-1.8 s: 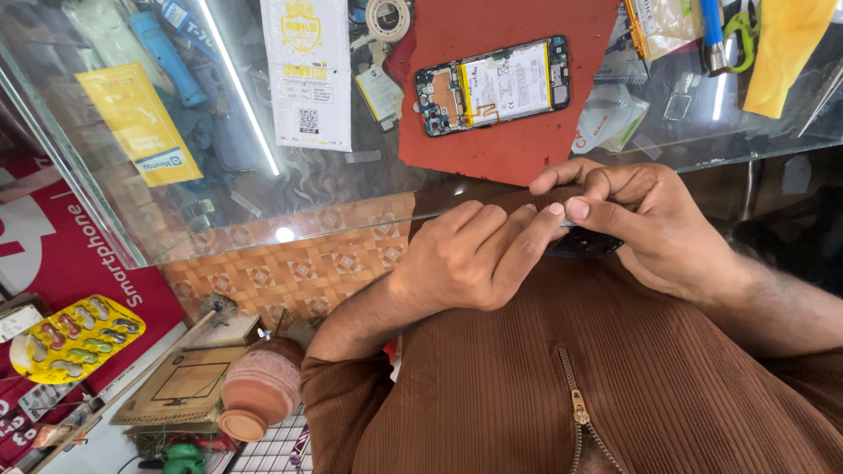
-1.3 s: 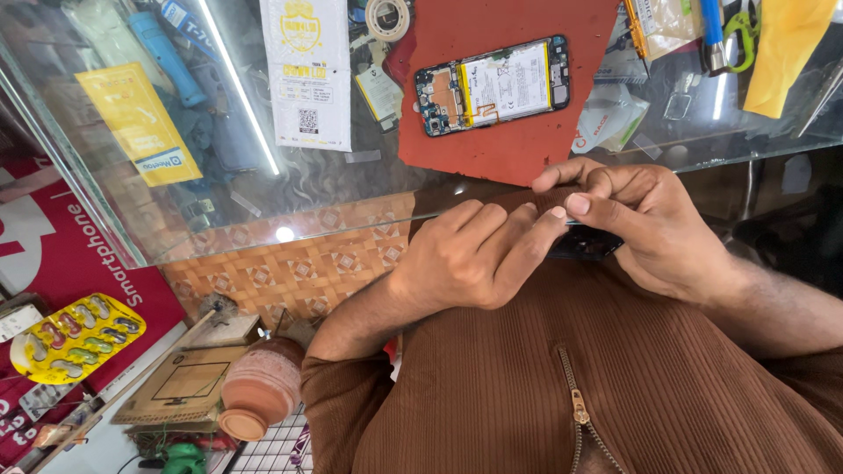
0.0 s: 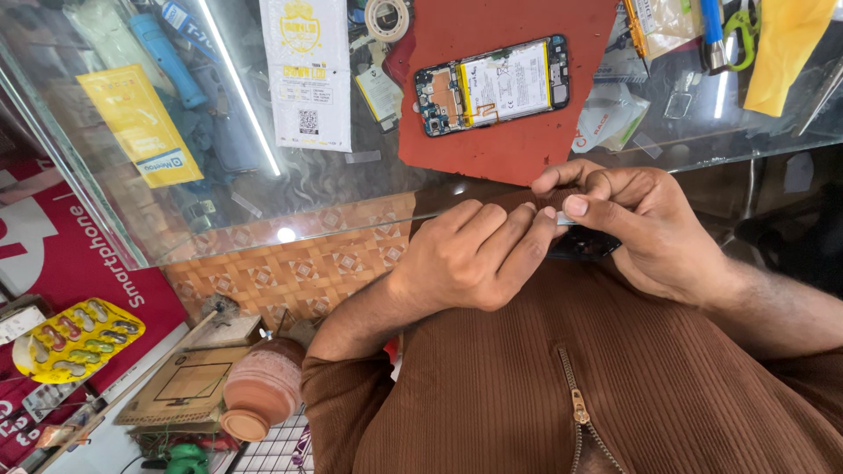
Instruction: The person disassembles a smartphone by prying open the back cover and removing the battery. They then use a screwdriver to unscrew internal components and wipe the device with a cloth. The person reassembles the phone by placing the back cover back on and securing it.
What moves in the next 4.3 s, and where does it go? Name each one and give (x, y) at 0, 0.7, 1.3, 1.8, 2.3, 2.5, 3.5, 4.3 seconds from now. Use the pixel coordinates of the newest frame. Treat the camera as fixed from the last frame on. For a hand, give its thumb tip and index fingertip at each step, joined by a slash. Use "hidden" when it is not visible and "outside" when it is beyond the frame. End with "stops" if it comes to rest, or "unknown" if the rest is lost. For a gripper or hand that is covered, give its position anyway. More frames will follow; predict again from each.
teal and black phone housing frame: (551, 238) (548, 242) (539, 236) (539, 231) (536, 226) stops
left hand: (549, 230)/(537, 212) (533, 239)/(528, 217) (533, 223)/(529, 205) (525, 210)/(521, 195) (522, 205)/(520, 190) (526, 207)/(527, 180) (518, 197)/(515, 166) (511, 198)/(514, 160)
right hand: (577, 205)/(583, 229) (574, 232)/(586, 195) (560, 216)/(569, 203) (561, 209)/(567, 186) (549, 201)/(564, 186) (551, 201)/(568, 189) (576, 201)/(569, 172) (576, 191)/(566, 166)

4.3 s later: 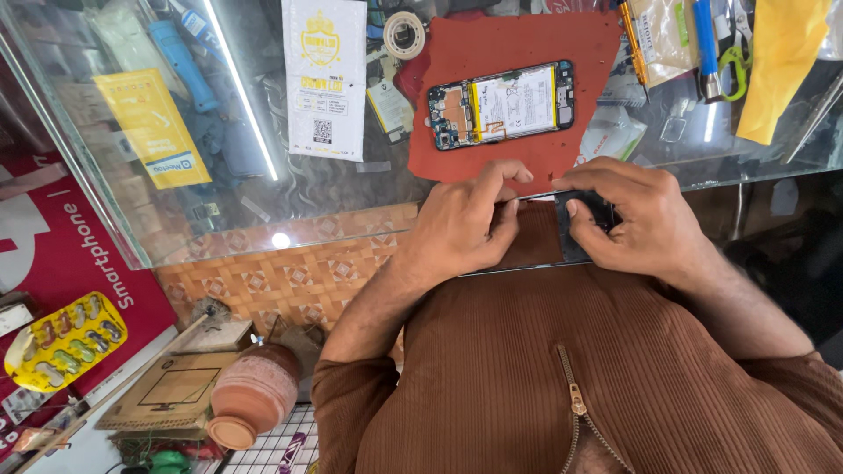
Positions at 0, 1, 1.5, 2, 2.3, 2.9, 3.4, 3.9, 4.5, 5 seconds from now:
teal and black phone housing frame: (535, 233) (500, 121) (566, 65) (585, 43) (584, 40) (530, 91) (510, 111) (505, 108) (512, 105) (515, 107)
left hand: (513, 209)/(517, 173) (472, 143)/(432, 113) (428, 132)/(414, 116) (474, 151)/(466, 127) (472, 151)/(464, 127) (469, 157)/(414, 90) (478, 164)/(454, 99) (466, 160)/(445, 99) (474, 160)/(461, 103) (463, 154)/(458, 98)
right hand: (574, 204)/(565, 180) (548, 156)/(540, 154) (635, 81)/(627, 82) (652, 68)/(641, 69) (654, 68)/(642, 68) (575, 131)/(571, 122) (562, 148)/(553, 131) (560, 140)/(559, 132) (570, 142)/(581, 62) (572, 145)/(578, 67)

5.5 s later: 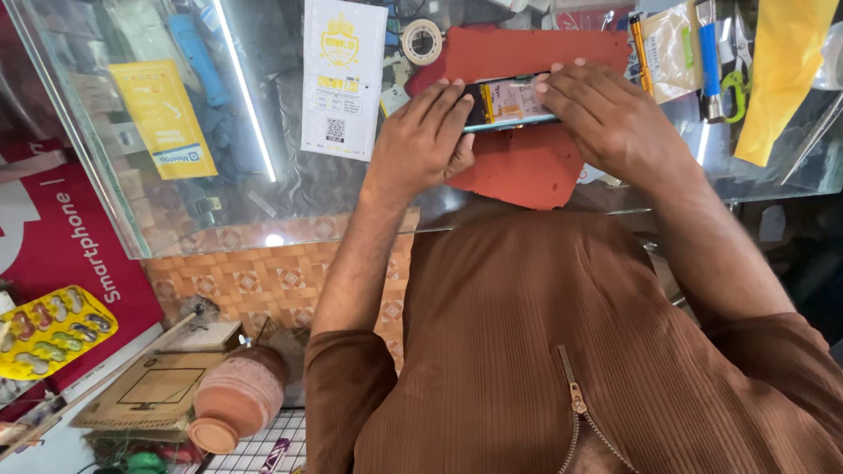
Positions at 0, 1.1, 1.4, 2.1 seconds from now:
teal and black phone housing frame: (507, 108) (500, 121) (504, 91) (499, 123)
left hand: (470, 132)/(463, 94) (471, 117)/(465, 100) (503, 100)/(448, 18) (481, 114)/(457, 54)
right hand: (567, 117)/(543, 85) (531, 144)/(542, 117) (542, 141)/(559, 119) (535, 158)/(548, 131)

